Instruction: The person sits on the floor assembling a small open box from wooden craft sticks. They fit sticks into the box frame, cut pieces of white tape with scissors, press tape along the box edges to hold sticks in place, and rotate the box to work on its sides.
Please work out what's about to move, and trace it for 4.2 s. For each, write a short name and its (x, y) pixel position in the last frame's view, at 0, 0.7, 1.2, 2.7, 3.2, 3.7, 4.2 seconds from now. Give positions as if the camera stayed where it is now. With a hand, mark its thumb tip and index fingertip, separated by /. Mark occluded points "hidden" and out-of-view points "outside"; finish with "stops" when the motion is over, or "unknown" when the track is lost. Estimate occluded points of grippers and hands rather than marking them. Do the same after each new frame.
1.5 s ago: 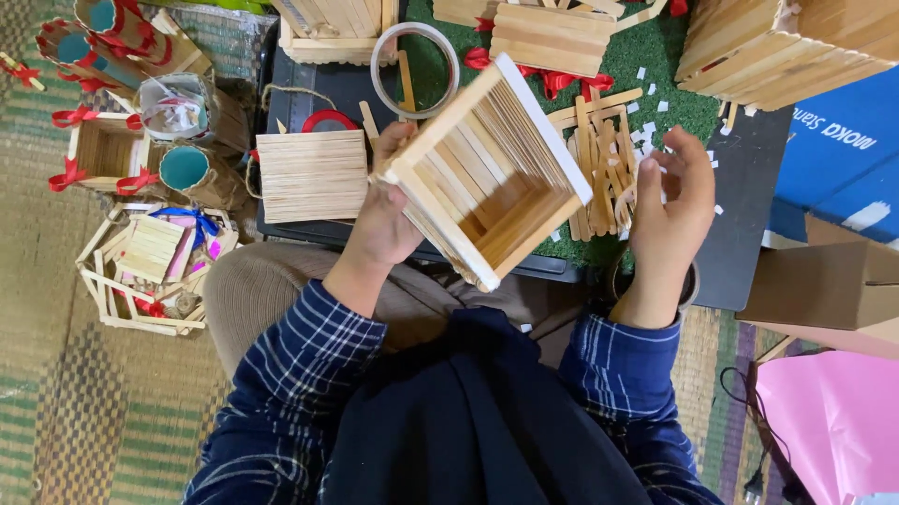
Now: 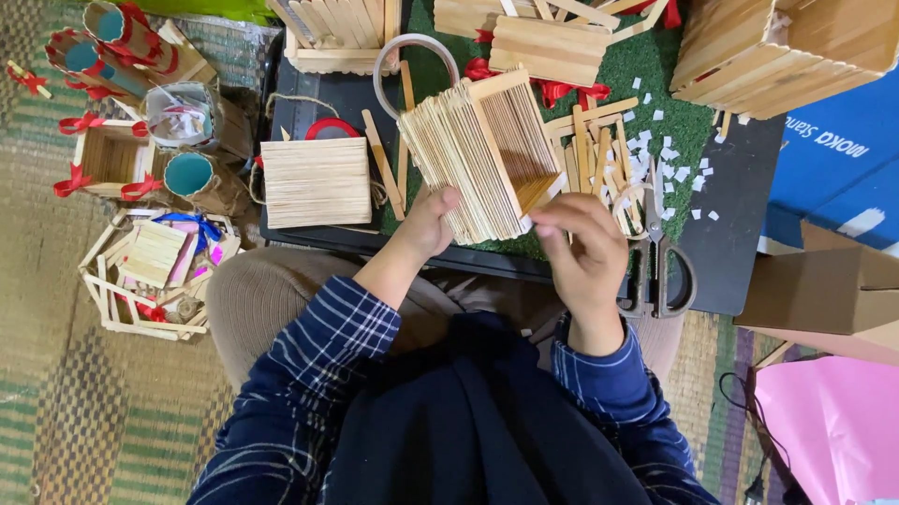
small open craft-stick box: (480, 157) (489, 171) (494, 178) (449, 159) stops
left hand: (452, 195)/(463, 150) (476, 203)/(466, 144) (477, 208)/(473, 153) (467, 239)/(389, 132) (461, 250)/(377, 129) (473, 240)/(389, 124) (466, 245)/(399, 130)
right hand: (539, 221)/(535, 216) (543, 222)/(534, 228) (550, 227)/(526, 242) (537, 238)/(531, 234) (537, 244)/(532, 246) (527, 235)/(529, 230) (531, 240)/(524, 245)

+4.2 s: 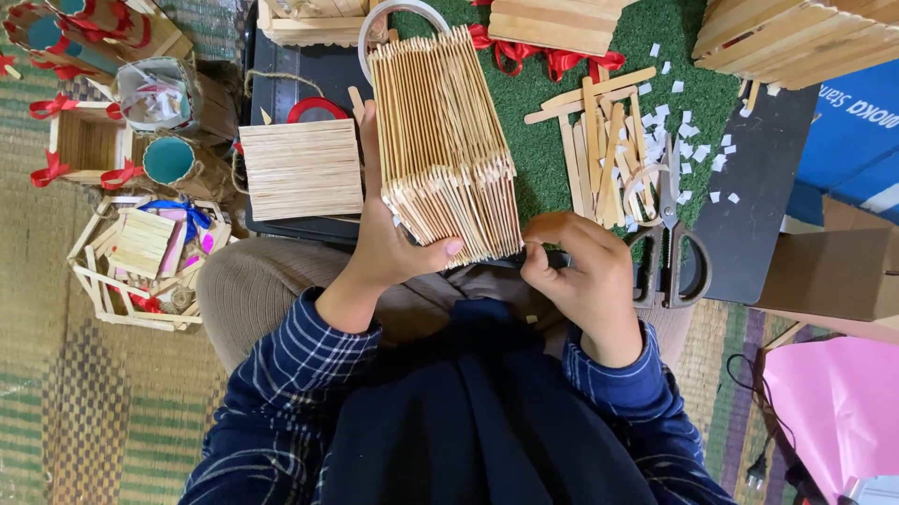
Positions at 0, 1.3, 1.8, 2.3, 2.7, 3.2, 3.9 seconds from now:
small open craft-stick box: (444, 149) (434, 155) (425, 150) (434, 156) (436, 161) (434, 152) (445, 176)
left hand: (459, 241)/(381, 115) (450, 275)/(432, 180) (453, 269)/(385, 149) (469, 270)/(408, 154) (446, 266)/(417, 175) (460, 257)/(427, 174) (456, 230)/(415, 149)
right hand: (530, 235)/(522, 240) (534, 253)/(527, 263) (531, 249)/(523, 249) (536, 251)/(532, 262) (541, 259)/(535, 270) (552, 258)/(540, 268) (549, 245)/(525, 245)

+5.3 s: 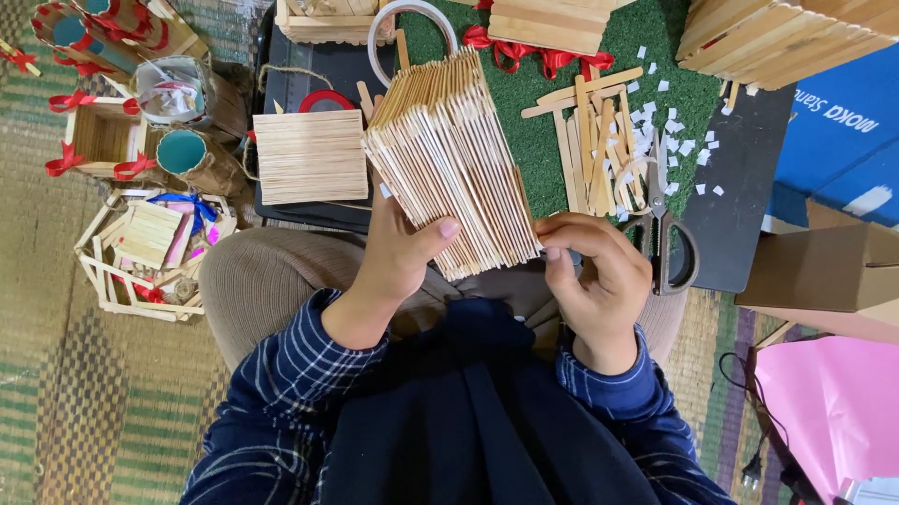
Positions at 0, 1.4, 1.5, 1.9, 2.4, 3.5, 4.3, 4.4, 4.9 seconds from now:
small open craft-stick box: (451, 166) (454, 151) (454, 151) (450, 155) (433, 154) (505, 149) (486, 151) stops
long white tape backing strip: hidden hidden hidden (538, 252) (518, 197) hidden hidden hidden hidden
left hand: (460, 226)/(399, 115) (469, 246)/(382, 111) (464, 247)/(382, 110) (462, 241)/(384, 98) (434, 210)/(416, 127) (501, 248)/(439, 133) (519, 231)/(461, 154) (517, 224)/(466, 157) (519, 223)/(454, 150)
right hand: (552, 237)/(543, 238) (539, 246)/(546, 242) (544, 251)/(545, 243) (553, 238)/(545, 249) (521, 249)/(506, 242) (535, 241)/(548, 194) (540, 220)/(545, 217) stops

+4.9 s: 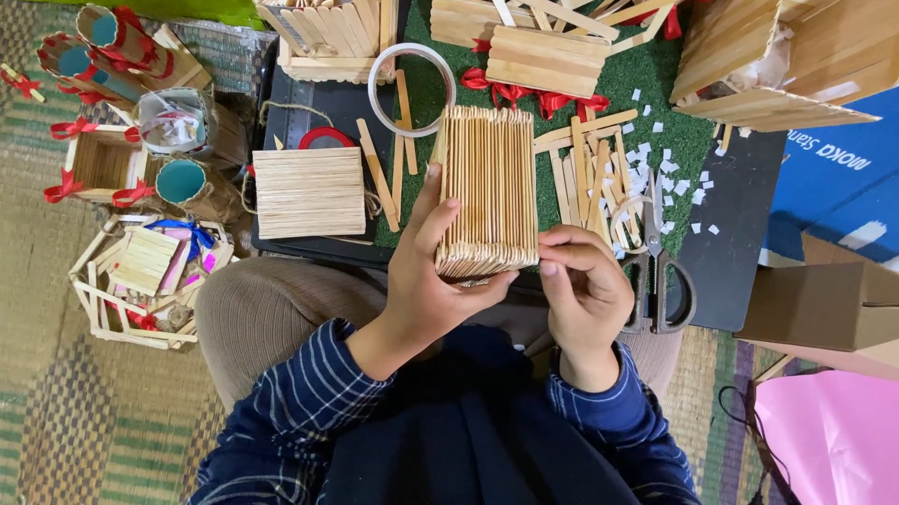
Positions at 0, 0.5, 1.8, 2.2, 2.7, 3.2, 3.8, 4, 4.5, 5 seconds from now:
small open craft-stick box: (486, 189) (461, 181) (477, 203) (479, 198) (480, 187) (498, 192) (496, 201) stops
long white tape backing strip: hidden hidden (559, 208) (726, 146) (738, 189) (717, 204) stops
single wooden craft stick: hidden hidden hidden hidden hidden (602, 176) (596, 199) (567, 213) (556, 213) (554, 212)
left hand: (519, 261)/(457, 193) (510, 241)/(476, 204) (480, 255)/(433, 159) (430, 187)/(436, 141) (426, 165)/(426, 130) (443, 162)/(437, 139) (473, 198)/(494, 183) (518, 213)/(536, 200) (549, 207)/(558, 176) (555, 211)/(571, 187)
right hand: (542, 258)/(541, 250) (547, 245)/(548, 234) (593, 226)/(587, 228) (752, 200)/(756, 199) (717, 194)/(743, 183) (604, 207)/(617, 185) (595, 213)/(628, 161) (565, 229)/(590, 174) (556, 225)/(575, 181) (553, 223)/(571, 182)

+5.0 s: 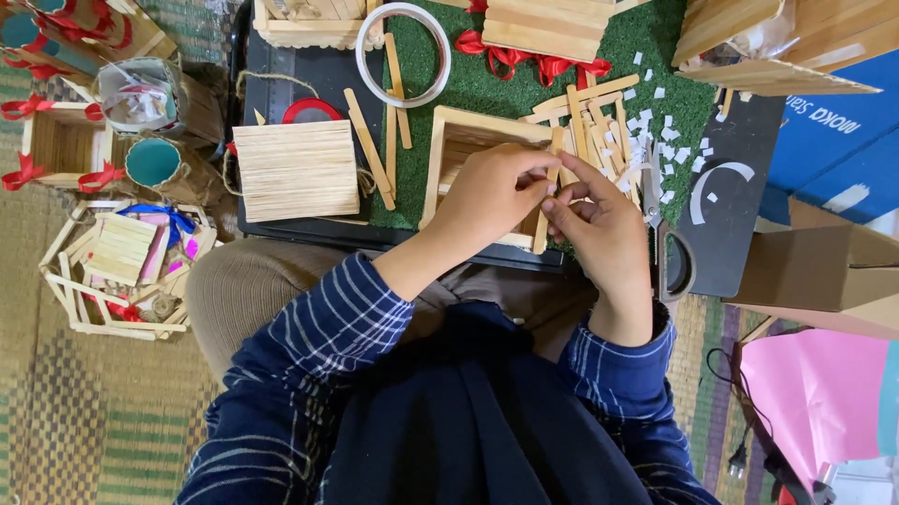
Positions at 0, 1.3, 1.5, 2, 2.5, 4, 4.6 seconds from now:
small open craft-stick box: (486, 178) (415, 229) (410, 229) (493, 212) (495, 196) (483, 179) (483, 179)
single wooden craft stick: (548, 191) (463, 232) (463, 231) (542, 217) (548, 195) (545, 171) (542, 175)
left hand: (549, 190)/(566, 165) (395, 133)/(419, 122) (384, 153)/(419, 145) (485, 191)/(506, 191) (436, 156)/(407, 101) (454, 136)/(449, 90) (539, 195)/(552, 157)
right hand: (546, 202)/(563, 159) (470, 239)/(480, 182) (469, 228)/(477, 185) (547, 196)/(552, 160) (560, 175)/(552, 133) (577, 185)/(579, 172) (626, 165)/(618, 147)

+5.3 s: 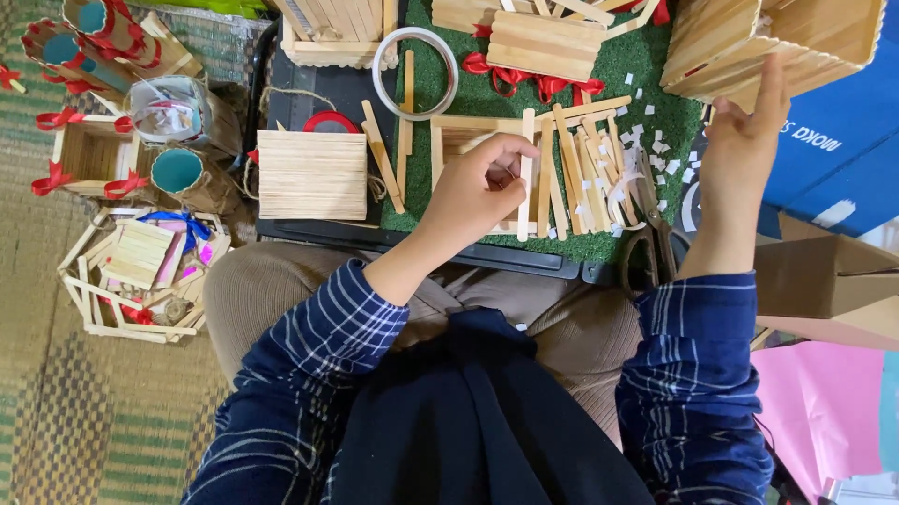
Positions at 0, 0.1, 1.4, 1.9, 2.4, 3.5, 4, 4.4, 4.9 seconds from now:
left hand: (519, 192)/(536, 160) (519, 193)/(536, 161) (521, 189)/(524, 139) stops
right hand: (723, 114)/(777, 56) (709, 113)/(776, 49) (597, 145)/(586, 126) (541, 172)/(547, 150) stops

